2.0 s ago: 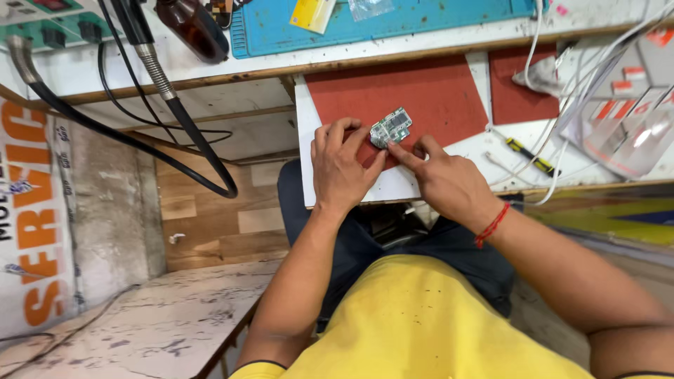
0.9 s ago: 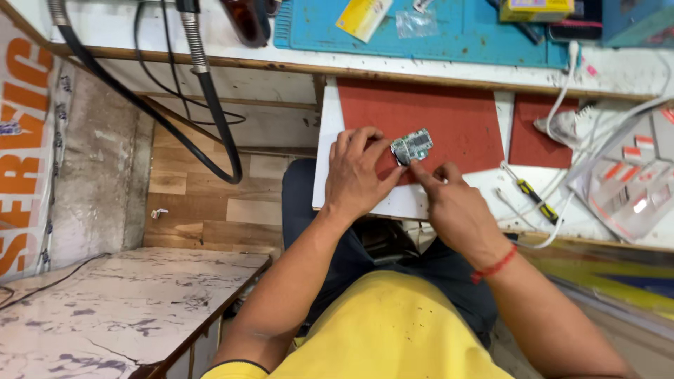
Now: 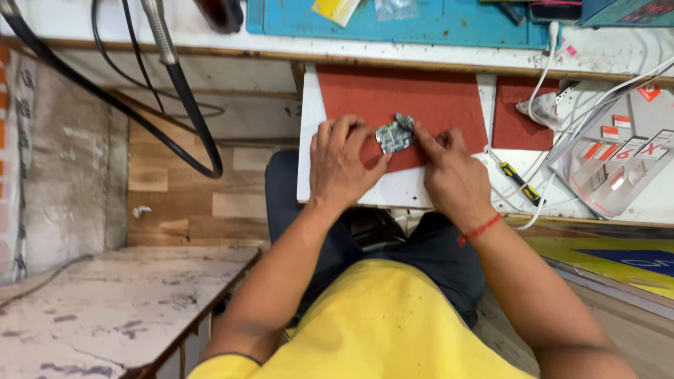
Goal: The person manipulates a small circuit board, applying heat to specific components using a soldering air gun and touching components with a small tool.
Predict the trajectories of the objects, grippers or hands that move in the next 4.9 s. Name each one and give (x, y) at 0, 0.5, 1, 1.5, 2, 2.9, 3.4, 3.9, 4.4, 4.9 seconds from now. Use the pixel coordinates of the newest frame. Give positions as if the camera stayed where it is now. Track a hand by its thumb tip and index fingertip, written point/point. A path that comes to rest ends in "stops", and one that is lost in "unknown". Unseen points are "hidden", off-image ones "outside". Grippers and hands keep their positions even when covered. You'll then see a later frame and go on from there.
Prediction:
teal and purple toothbrush: (413, 126) (411, 131) (412, 133) (409, 134) (403, 144) (414, 108) (408, 114) (410, 127) (412, 136) (407, 139)
right hand: (430, 169)/(410, 138) (428, 166)/(407, 137) (434, 168)/(413, 135) (438, 161)/(415, 126) (433, 167)/(409, 132) (452, 122)/(411, 109) (444, 132)/(407, 116) (431, 171)/(409, 139) (432, 167)/(418, 134) (426, 174)/(404, 143)

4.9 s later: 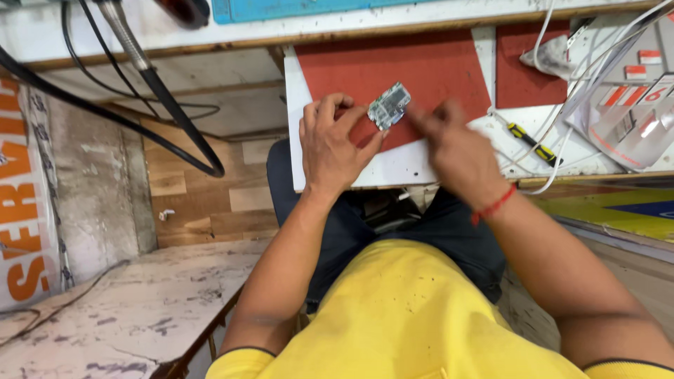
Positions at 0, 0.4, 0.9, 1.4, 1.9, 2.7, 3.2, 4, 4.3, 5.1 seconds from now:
small green circuit board: (389, 106) (390, 105) (391, 103) (393, 110) (393, 107) (396, 106) (399, 101) (396, 113) (406, 109) (391, 114)
teal and purple toothbrush: (408, 112) (389, 126) (394, 122) (417, 94) (410, 96) (410, 111) (402, 113) (420, 94) (421, 125) (402, 96)
left hand: (382, 136)/(367, 111) (381, 137)/(368, 110) (383, 135)/(363, 105) (383, 141)/(368, 114) (387, 136)/(369, 112) (394, 138)/(376, 108) (394, 133)/(378, 104) (391, 137)/(377, 113) (395, 131)/(378, 110) (398, 136)/(373, 111)
right hand: (431, 147)/(405, 116) (427, 151)/(397, 118) (424, 154)/(400, 120) (441, 146)/(415, 107) (442, 130)/(412, 96) (440, 146)/(414, 107) (445, 134)/(411, 103) (466, 94)/(422, 85) (447, 153)/(424, 116) (433, 142)/(409, 108)

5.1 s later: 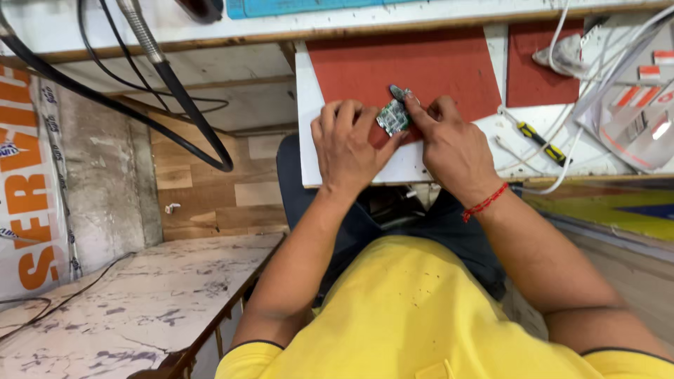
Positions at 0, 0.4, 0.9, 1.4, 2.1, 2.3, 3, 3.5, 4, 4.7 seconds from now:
teal and purple toothbrush: (404, 99) (407, 117) (394, 126) (411, 115) (397, 110) (406, 129) (404, 126) (416, 109) (422, 113) (406, 108)
left hand: (400, 138)/(376, 114) (400, 138)/(381, 112) (396, 136)/(378, 108) (398, 141)/(376, 115) (391, 141)/(379, 115) (393, 138)/(378, 112) (396, 139)/(383, 110) (396, 138)/(380, 111) (393, 138)/(377, 109) (387, 132)/(375, 105)
right hand: (434, 143)/(411, 110) (441, 145)/(414, 108) (429, 153)/(406, 114) (440, 140)/(409, 109) (430, 152)/(407, 117) (435, 157)/(408, 120) (448, 138)/(413, 116) (440, 155)/(421, 113) (454, 139)/(426, 108) (445, 108)/(406, 102)

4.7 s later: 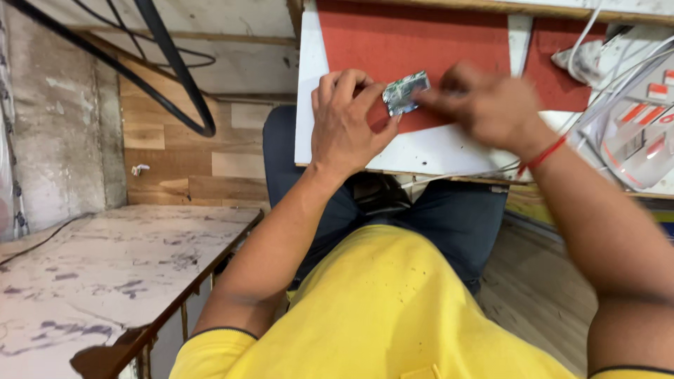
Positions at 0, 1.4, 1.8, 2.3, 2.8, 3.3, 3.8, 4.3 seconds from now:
teal and purple toothbrush: (416, 97) (410, 89) (420, 91) (422, 89) (409, 112) (405, 119) stops
left hand: (393, 121)/(384, 90) (392, 127)/(380, 98) (398, 133)/(378, 108) (400, 132)/(379, 107) stops
right hand: (456, 103)/(416, 91) (440, 125)/(418, 91) (445, 132)/(420, 96) (454, 122)/(427, 87) (444, 129)/(419, 96) (436, 147)/(413, 111) stops

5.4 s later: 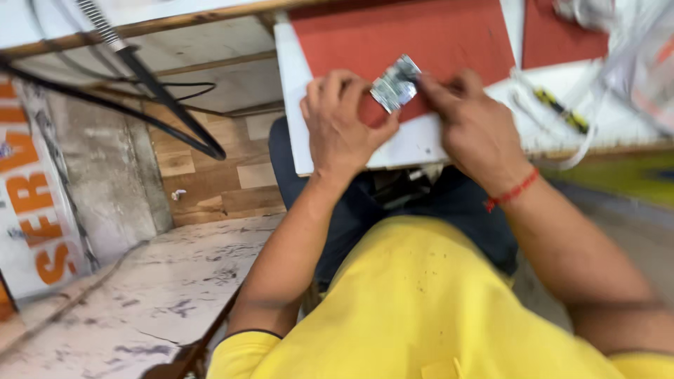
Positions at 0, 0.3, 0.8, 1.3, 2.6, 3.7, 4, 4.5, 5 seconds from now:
small green circuit board: (396, 84) (395, 87) (396, 77) (397, 74) (391, 80) (387, 78) (387, 69) (392, 76) (388, 85)
teal and purple toothbrush: (416, 78) (392, 109) (399, 97) (406, 107) (402, 72) (419, 84) (399, 85) (388, 100) (385, 105)
left hand: (392, 116)/(368, 89) (393, 117)/(373, 90) (391, 111)/(371, 82) (391, 115)/(368, 78) (391, 113)/(366, 84) (384, 110)/(361, 85) (383, 104)/(360, 79) (387, 108)/(365, 80) (383, 116)/(364, 86)
right hand: (441, 122)/(418, 91) (442, 118)/(407, 87) (434, 122)/(402, 87) (440, 132)/(411, 89) (438, 107)/(405, 78) (441, 106)/(419, 73) (433, 115)/(403, 80) (439, 115)/(400, 86) (433, 120)/(393, 88)

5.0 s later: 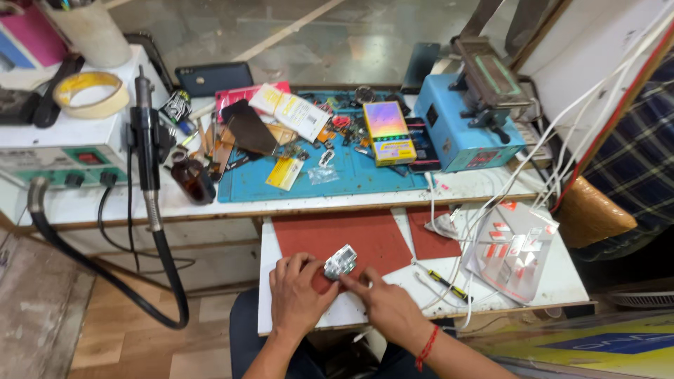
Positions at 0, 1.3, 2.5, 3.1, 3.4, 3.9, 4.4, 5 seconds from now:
teal and purple toothbrush: (338, 276) (351, 248) (353, 252) (341, 279) (342, 260) (387, 233) (400, 239) (400, 239)
black hot air gun with hose: (145, 135) (145, 135) (145, 135) (145, 135) (145, 135) (135, 162) (268, 234) (287, 324)
left hand: (336, 283)/(323, 262) (338, 288)/(323, 269) (337, 287)/(323, 269) (335, 284)/(320, 262) (333, 288)/(317, 268) (145, 187)/(146, 196) (243, 269)/(235, 247) (313, 325)/(297, 285)
right hand: (372, 288)/(343, 265) (379, 266)/(356, 245) (376, 281)/(357, 253) (370, 302)/(347, 277) (370, 281)/(346, 257) (384, 265)/(383, 244) (351, 282)/(361, 245) (310, 318)/(302, 293)

